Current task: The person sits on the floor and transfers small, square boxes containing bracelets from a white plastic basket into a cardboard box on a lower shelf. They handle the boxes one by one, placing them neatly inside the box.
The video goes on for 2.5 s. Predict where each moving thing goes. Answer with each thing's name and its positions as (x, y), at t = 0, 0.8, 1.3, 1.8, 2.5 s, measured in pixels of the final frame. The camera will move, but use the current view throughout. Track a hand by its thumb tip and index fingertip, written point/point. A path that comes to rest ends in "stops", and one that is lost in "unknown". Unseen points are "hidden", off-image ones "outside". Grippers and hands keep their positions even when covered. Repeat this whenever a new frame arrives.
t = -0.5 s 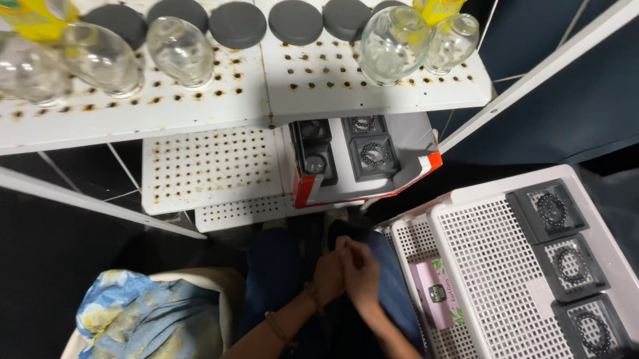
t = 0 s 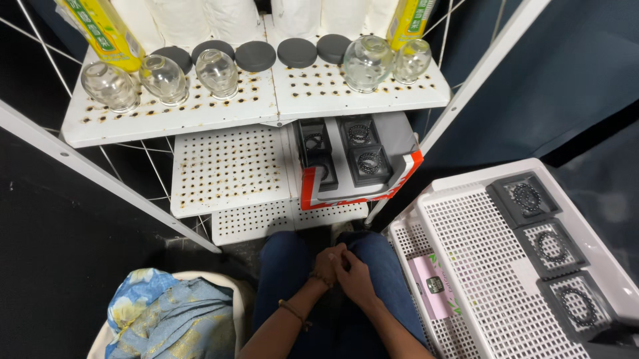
square black-framed bracelet box: (578, 305) (578, 305) (578, 305) (578, 305) (540, 323)
right hand: (331, 260)/(341, 273) (338, 262)/(339, 259) (457, 277)/(469, 264) (580, 346)/(602, 337) (543, 353)/(560, 348)

